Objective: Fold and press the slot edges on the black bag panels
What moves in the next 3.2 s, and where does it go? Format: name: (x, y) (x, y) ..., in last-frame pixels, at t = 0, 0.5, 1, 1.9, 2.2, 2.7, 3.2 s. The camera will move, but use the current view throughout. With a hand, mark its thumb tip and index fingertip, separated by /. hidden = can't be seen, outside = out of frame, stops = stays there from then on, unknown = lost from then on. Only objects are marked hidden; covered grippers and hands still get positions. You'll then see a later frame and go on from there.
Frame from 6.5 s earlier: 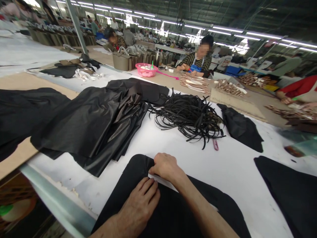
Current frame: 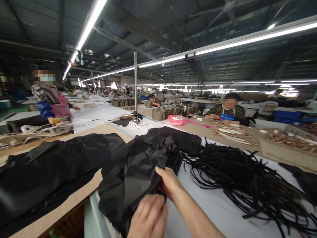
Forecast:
black slotted bag panel with lining: (138, 177) (143, 194) outside outside outside outside outside
right hand: (153, 165)/(155, 168) (167, 172)/(166, 171) outside outside outside unknown

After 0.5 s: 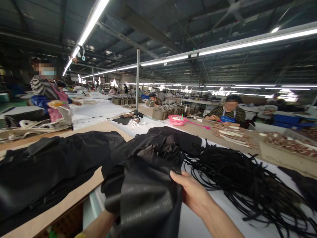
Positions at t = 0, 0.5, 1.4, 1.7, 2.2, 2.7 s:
black slotted bag panel with lining: (146, 195) outside outside outside outside outside
right hand: (171, 174)/(169, 173) outside outside outside unknown

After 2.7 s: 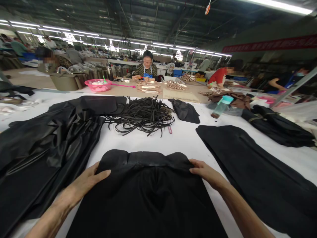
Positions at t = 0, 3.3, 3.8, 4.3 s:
black slotted bag panel with lining: (148, 197) hidden hidden (143, 204)

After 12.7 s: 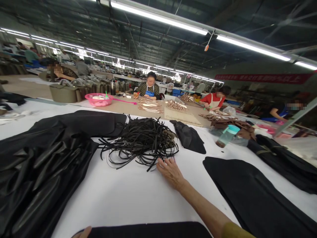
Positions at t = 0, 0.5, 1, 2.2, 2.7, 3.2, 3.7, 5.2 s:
thin black strip: hidden (157, 182) hidden outside outside outside outside outside
right hand: (164, 167)/(158, 166) (168, 214)/(167, 221) outside outside outside outside outside outside

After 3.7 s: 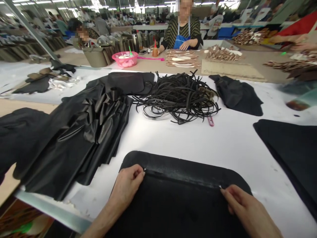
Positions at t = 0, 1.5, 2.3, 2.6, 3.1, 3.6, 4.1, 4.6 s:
left hand: (143, 171)/(142, 179) (143, 173)/(147, 169) (153, 192)/(163, 178) (136, 193)/(150, 179) (138, 190)/(148, 178) (188, 213)/(206, 208) (190, 217)/(208, 210) (196, 216)/(205, 209)
right hand: (222, 190)/(231, 207) (234, 197)/(233, 199) (235, 217)/(210, 190) (246, 218)/(221, 191) (248, 211)/(240, 205) (230, 202)/(231, 205) (235, 199)/(230, 199) (229, 200)/(228, 202)

